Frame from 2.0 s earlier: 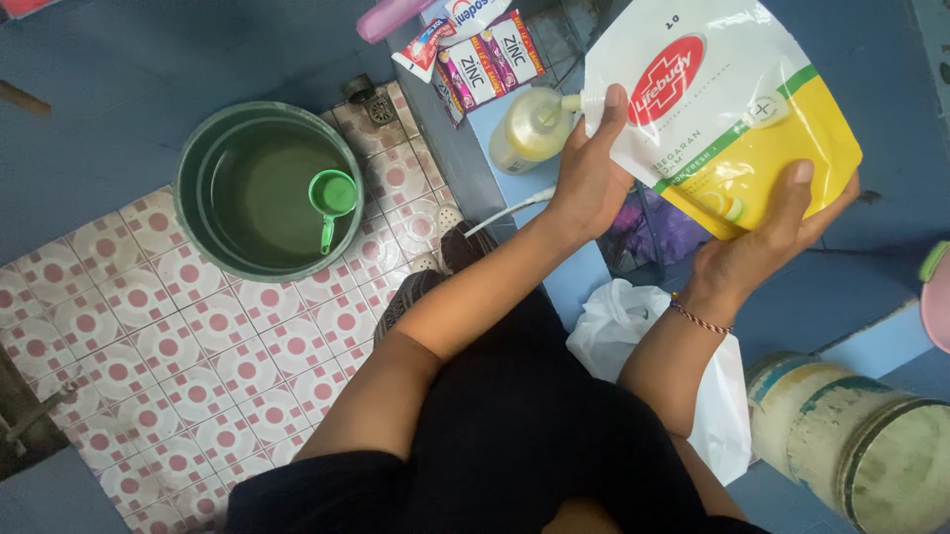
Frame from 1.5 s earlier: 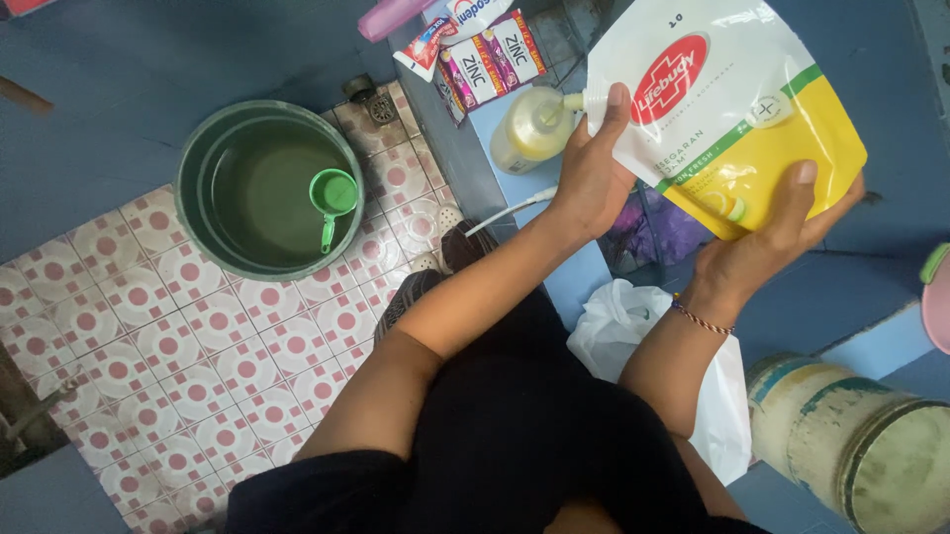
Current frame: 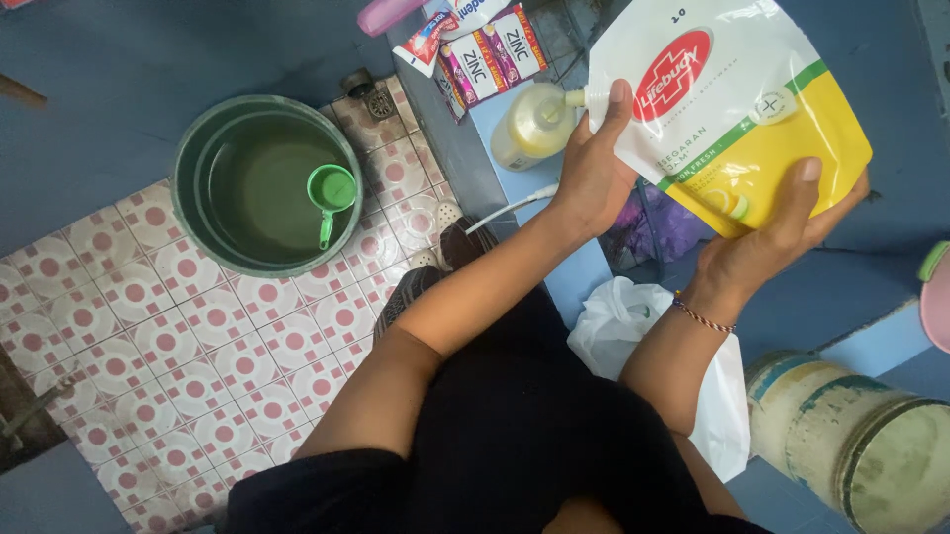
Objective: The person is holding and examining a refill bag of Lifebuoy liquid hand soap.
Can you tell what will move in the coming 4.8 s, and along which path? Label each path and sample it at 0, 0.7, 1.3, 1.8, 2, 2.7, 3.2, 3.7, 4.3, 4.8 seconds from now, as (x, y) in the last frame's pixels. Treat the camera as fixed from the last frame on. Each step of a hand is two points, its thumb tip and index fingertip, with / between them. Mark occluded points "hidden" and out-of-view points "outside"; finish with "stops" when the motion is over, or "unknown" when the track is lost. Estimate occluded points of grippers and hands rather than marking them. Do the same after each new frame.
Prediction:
white and yellow Lifebuoy soap refill pouch: (723, 102) (722, 103) (725, 100) (703, 109) (673, 114) (640, 110) (737, 40) (814, 28) (803, 23) (822, 12)
left hand: (616, 89)/(638, 73) (615, 90)/(638, 71) (615, 88)/(637, 70) (609, 92)/(625, 79) (605, 96)/(616, 83) (613, 100)/(620, 93) (714, 30)/(716, 22) (770, 31)/(775, 21) (751, 31)/(751, 23) (765, 18)/(771, 11)
right hand: (819, 167)/(845, 141) (815, 169)/(844, 143) (817, 165)/(849, 138) (785, 162)/(806, 139) (752, 159)/(740, 136) (684, 160)/(652, 135) (731, 316)/(685, 282) (769, 324)/(740, 289) (771, 367)/(767, 339) (750, 374)/(758, 351)

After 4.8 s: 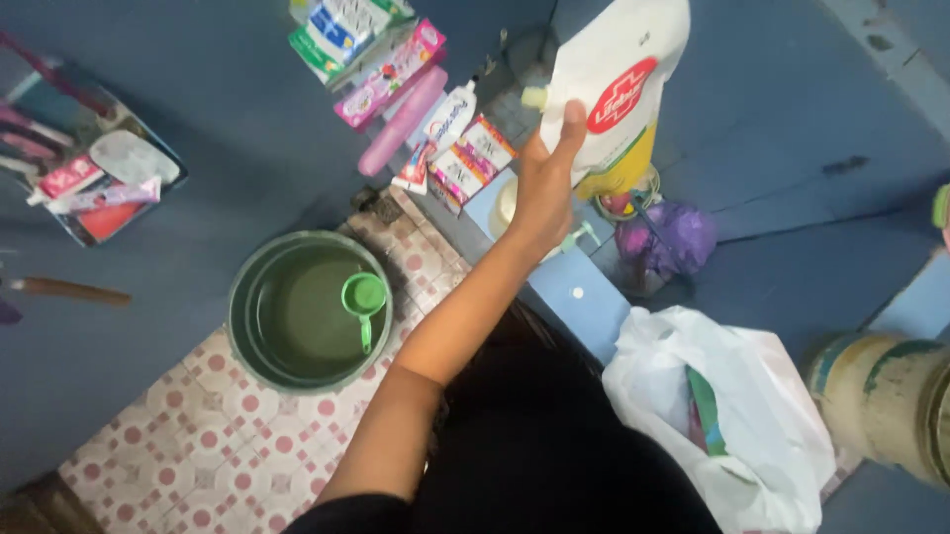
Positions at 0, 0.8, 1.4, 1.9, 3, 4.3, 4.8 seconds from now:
white and yellow Lifebuoy soap refill pouch: (616, 96) (610, 127) (567, 133) (613, 157) (599, 159) stops
left hand: (570, 114)/(589, 101) (570, 131)/(591, 122) (500, 111)/(529, 90) (552, 153)/(572, 148) (533, 161)/(546, 150) stops
right hand: (715, 392)/(720, 368) (695, 311)/(714, 293) (637, 190)/(585, 148) (665, 195)/(661, 171) (649, 196)/(654, 173) (646, 192)/(661, 168) (646, 193)/(662, 169)

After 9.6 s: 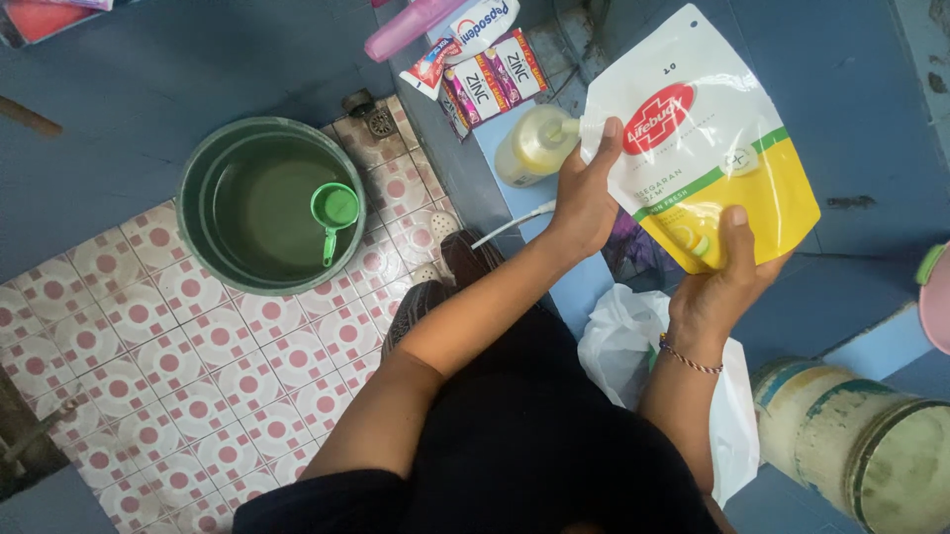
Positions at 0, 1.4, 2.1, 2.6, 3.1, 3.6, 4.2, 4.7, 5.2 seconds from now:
right hand: (738, 211)/(776, 190) (739, 212)/(781, 190) (743, 213)/(789, 189) (742, 212)/(788, 188) (744, 211)/(794, 190) stops

